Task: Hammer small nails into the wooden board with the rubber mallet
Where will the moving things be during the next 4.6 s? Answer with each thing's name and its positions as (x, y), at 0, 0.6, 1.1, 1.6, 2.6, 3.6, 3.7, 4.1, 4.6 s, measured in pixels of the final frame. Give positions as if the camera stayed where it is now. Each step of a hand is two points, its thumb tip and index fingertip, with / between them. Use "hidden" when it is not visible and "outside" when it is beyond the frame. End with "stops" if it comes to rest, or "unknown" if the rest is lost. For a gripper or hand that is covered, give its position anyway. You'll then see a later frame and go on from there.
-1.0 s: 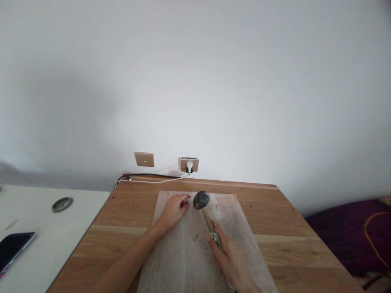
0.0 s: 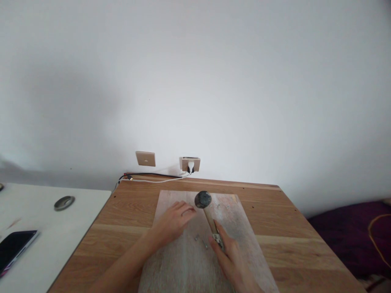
rubber mallet with black head: (212, 225) (217, 226) (209, 227) (197, 221) (227, 227) (198, 223) (194, 223) (190, 223) (235, 246)
small metal nail: (197, 238) (189, 215) (184, 202) (180, 200) hidden hidden hidden hidden hidden
small metal nail: (206, 247) (206, 247) (206, 247) hidden hidden (177, 201) (176, 200) (175, 201) hidden
left hand: (188, 218)/(195, 216) (191, 225)/(193, 227) (183, 204)/(187, 204) (179, 206)/(186, 195) (208, 257)/(204, 258) (175, 205)/(179, 203) (175, 205)/(179, 198) stops
right hand: (211, 236)/(209, 220) (218, 238)/(216, 223) (208, 238)/(207, 222) (197, 233)/(194, 216) (223, 237)/(221, 224) (196, 234)/(194, 219) (192, 232)/(191, 217) (191, 234)/(189, 218) (231, 253)/(222, 245)

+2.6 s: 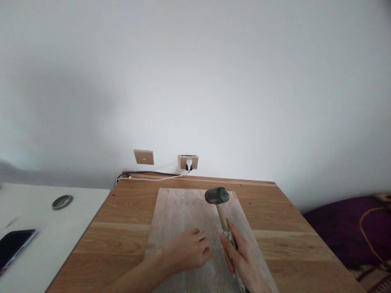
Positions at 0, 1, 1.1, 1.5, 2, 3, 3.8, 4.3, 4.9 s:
rubber mallet with black head: (224, 223) (196, 219) (193, 219) (189, 220) (233, 240) (224, 243) stops
pale wooden board: (202, 234) (202, 234) (202, 234) (202, 234) (202, 234) (207, 236) (282, 248) (227, 237) (202, 234)
left hand: (206, 252)/(203, 253) (174, 202)/(178, 201) (173, 202)/(178, 196) (172, 203)/(177, 193) (175, 202)/(177, 193) (162, 242)/(165, 228) (244, 275)/(247, 252) (182, 238)/(185, 231) (173, 202)/(178, 197)
right hand: (221, 232)/(219, 220) (194, 230)/(193, 216) (190, 228)/(189, 214) (190, 230)/(188, 215) (228, 247)/(219, 240) (256, 270)/(254, 254) outside/(334, 276) (297, 285)/(276, 263) (232, 196)/(232, 200)

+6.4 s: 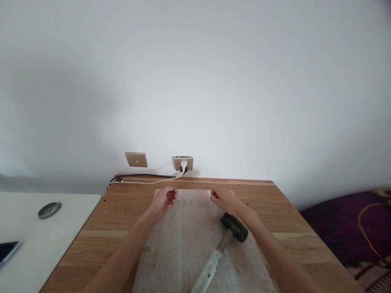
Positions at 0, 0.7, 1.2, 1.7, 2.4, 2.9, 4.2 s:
left hand: (174, 188)/(176, 196) (187, 200)/(184, 207) (183, 190)/(184, 197) (195, 193)/(194, 199) (202, 215)/(205, 222) (169, 245)/(174, 235) (120, 261)/(121, 246)
right hand: (207, 200)/(208, 194) (201, 200)/(202, 194) (194, 208)/(196, 201) (203, 196)/(205, 200) (220, 215)/(214, 212) (253, 252)/(249, 241) (224, 259)/(219, 249)

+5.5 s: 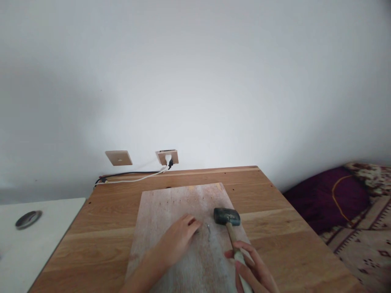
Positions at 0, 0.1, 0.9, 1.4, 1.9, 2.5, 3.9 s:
rubber mallet with black head: (232, 240) (234, 240) (231, 225) (229, 216) (227, 216) (236, 223) (216, 215)
left hand: (190, 231)/(202, 231) (196, 227)/(209, 223) (209, 198)/(214, 196) (209, 199)/(216, 190) (206, 199)/(212, 192) (208, 225)/(208, 227) (195, 203)/(201, 195)

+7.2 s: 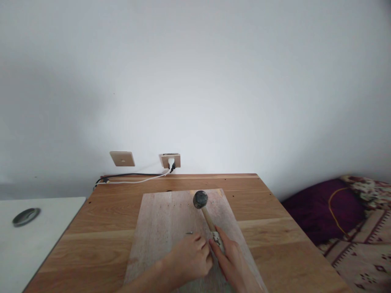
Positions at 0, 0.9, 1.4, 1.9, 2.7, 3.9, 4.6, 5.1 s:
small metal nail: hidden hidden hidden hidden hidden (190, 233) (190, 233) (185, 216)
left hand: (210, 256)/(204, 257) (210, 262)/(204, 262) (185, 208)/(190, 210) (186, 205)/(192, 205) (187, 205)/(190, 192) (185, 207)/(191, 195) (184, 206)/(190, 194) (192, 240)/(190, 240)

